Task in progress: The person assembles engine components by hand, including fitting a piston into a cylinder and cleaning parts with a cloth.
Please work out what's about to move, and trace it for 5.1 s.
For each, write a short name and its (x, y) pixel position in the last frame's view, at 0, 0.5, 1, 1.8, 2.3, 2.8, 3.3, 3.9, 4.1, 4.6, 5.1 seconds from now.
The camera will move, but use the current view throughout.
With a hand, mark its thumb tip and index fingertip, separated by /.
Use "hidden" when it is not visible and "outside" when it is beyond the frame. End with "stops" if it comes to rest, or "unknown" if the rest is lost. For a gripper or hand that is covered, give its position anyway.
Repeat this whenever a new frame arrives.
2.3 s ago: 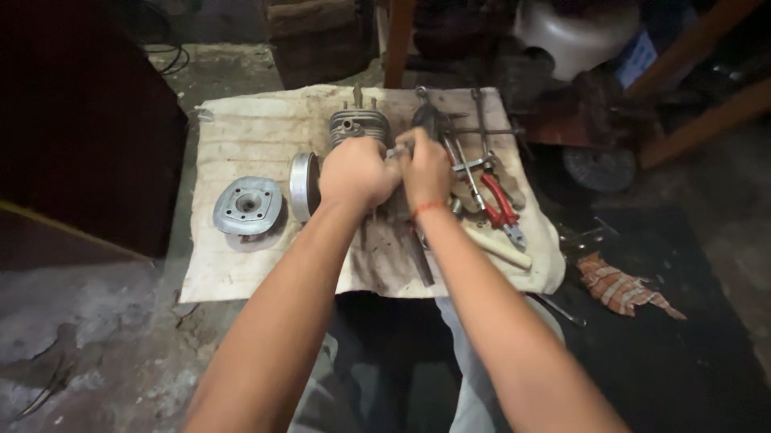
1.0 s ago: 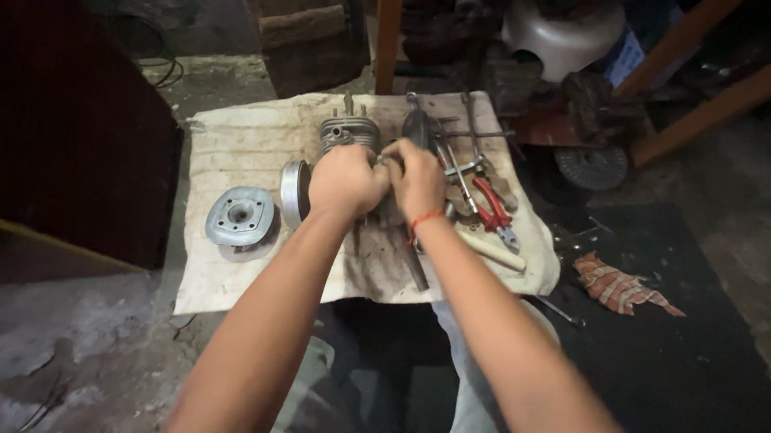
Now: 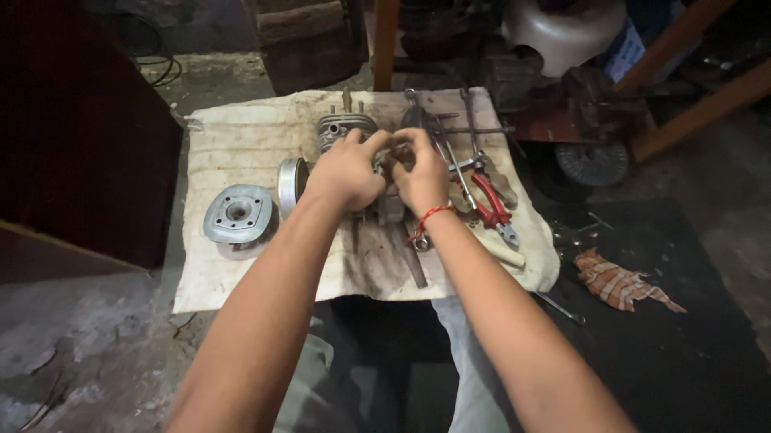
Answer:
left hand: (380, 178)/(387, 145) (378, 178)/(388, 155) (381, 180)/(394, 164) (379, 180)/(385, 168) (376, 175)/(388, 151) (376, 176)/(393, 156) (374, 174)/(396, 148) (377, 172)/(371, 146) (373, 174)/(370, 148) (381, 170)/(373, 140) (384, 161)/(378, 143)
right hand: (392, 164)/(400, 144) (399, 160)/(402, 132) (389, 178)/(401, 134) (390, 185)/(406, 131) (388, 163)/(399, 126) (393, 188)/(413, 141) (392, 153)/(407, 124) (388, 152)/(392, 145) (382, 140)/(386, 144) (399, 211)/(404, 178) (384, 157)/(383, 136)

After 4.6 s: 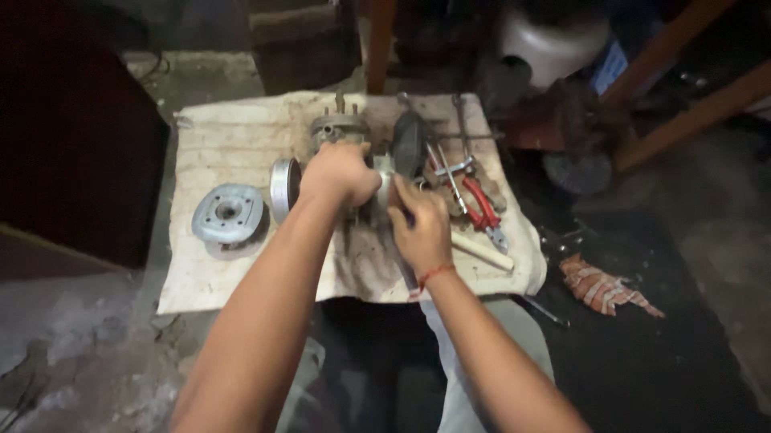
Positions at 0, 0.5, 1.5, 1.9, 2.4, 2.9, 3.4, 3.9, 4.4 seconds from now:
left hand: (375, 175)/(367, 147) (378, 167)/(372, 149) (369, 179)/(373, 161) (373, 174)/(373, 162) (375, 174)/(371, 162) stops
right hand: (391, 216)/(397, 184) (378, 163)/(377, 143) (387, 168)/(382, 149) (385, 183)/(379, 161) (382, 164)/(376, 153) (381, 152)/(383, 137) (383, 163)/(378, 160) (382, 161)/(387, 157) (380, 153)/(377, 149)

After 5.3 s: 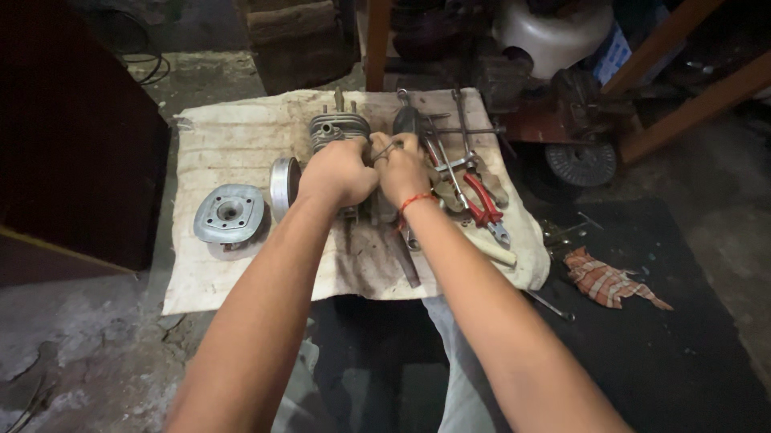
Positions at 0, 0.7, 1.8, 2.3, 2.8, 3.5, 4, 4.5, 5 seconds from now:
left hand: (367, 171)/(365, 157) (369, 171)/(365, 157) (370, 174)/(367, 154) (378, 170)/(381, 153) (389, 172)/(381, 162) (387, 161)/(380, 161) (388, 160)/(378, 160) (385, 150)/(376, 156) (383, 155)/(374, 157)
right hand: (376, 149)/(373, 139) (379, 141)/(375, 145) (388, 171)/(387, 158) (377, 138)/(376, 139) (383, 166)/(376, 147) (389, 177)/(382, 150) (379, 143)/(376, 131) (386, 169)/(382, 145) (371, 142)/(378, 142)

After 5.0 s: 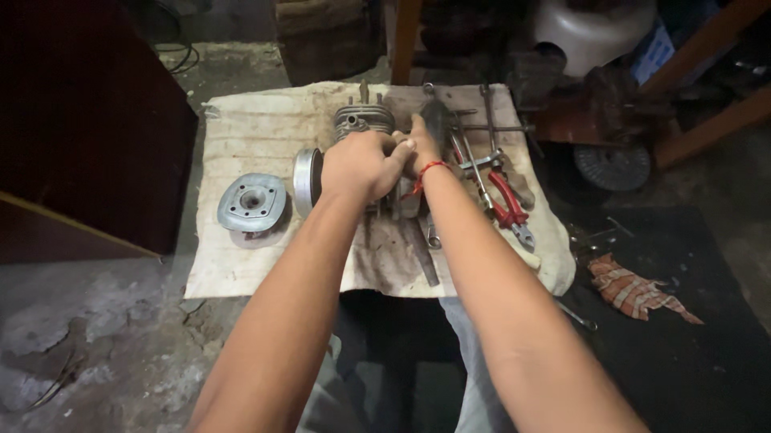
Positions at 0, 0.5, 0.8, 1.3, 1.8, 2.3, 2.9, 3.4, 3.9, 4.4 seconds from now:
left hand: (411, 146)/(401, 148) (404, 138)/(395, 150) (403, 140)/(390, 154) (408, 153)/(410, 132) (401, 139)/(390, 130) (399, 142)/(393, 130) (401, 138)/(398, 129) (398, 137)/(392, 126) stops
right hand: (395, 132)/(403, 133) (402, 168)/(405, 133) (404, 143)/(400, 130) (392, 152)/(394, 143) (394, 154)/(392, 134) (403, 173)/(407, 134) (393, 144)/(394, 146) (393, 183)/(405, 137) (397, 139)/(398, 141) (405, 165)/(410, 138)

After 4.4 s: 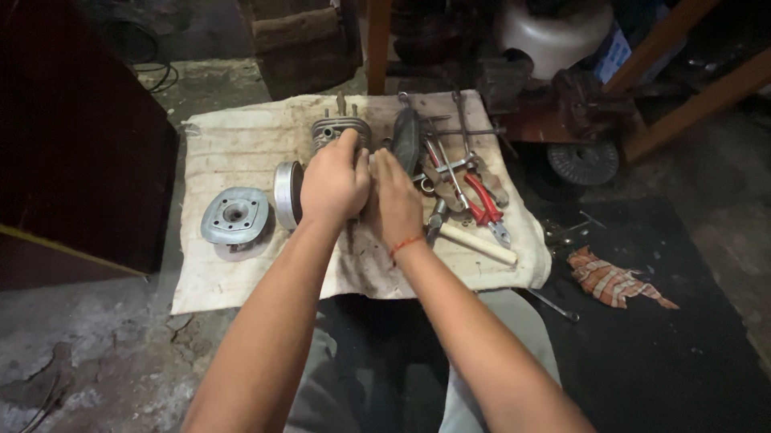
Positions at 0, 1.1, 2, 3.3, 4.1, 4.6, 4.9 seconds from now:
right hand: (375, 177)/(379, 151) (368, 165)/(372, 146) (369, 180)/(369, 142) (393, 160)/(391, 142) (377, 179)/(380, 144) (368, 190)/(370, 148) (364, 170)/(371, 144)

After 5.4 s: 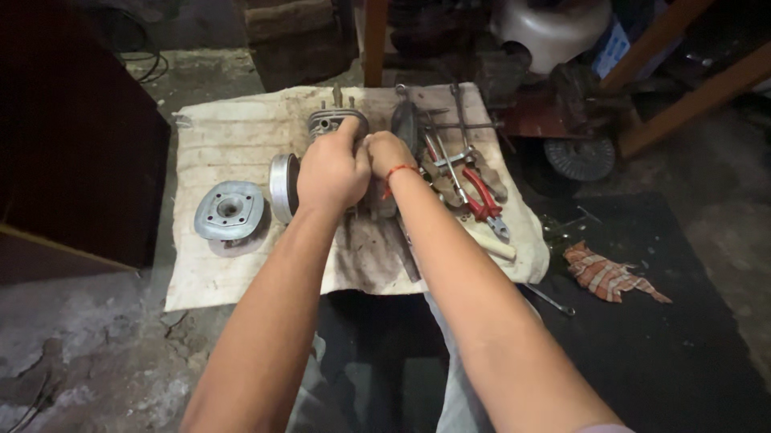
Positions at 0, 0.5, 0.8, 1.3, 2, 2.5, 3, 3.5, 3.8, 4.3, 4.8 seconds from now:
left hand: (368, 142)/(361, 134) (369, 149)/(362, 144) stops
right hand: (366, 144)/(369, 148) (358, 152)/(362, 151) (370, 159)/(373, 168) (372, 177)/(376, 141) (367, 162)/(370, 137) (368, 156)/(366, 144) (366, 188)/(374, 144) (370, 193)/(375, 148) (376, 196)/(372, 150) (378, 181)/(371, 145) (377, 169)/(372, 140)

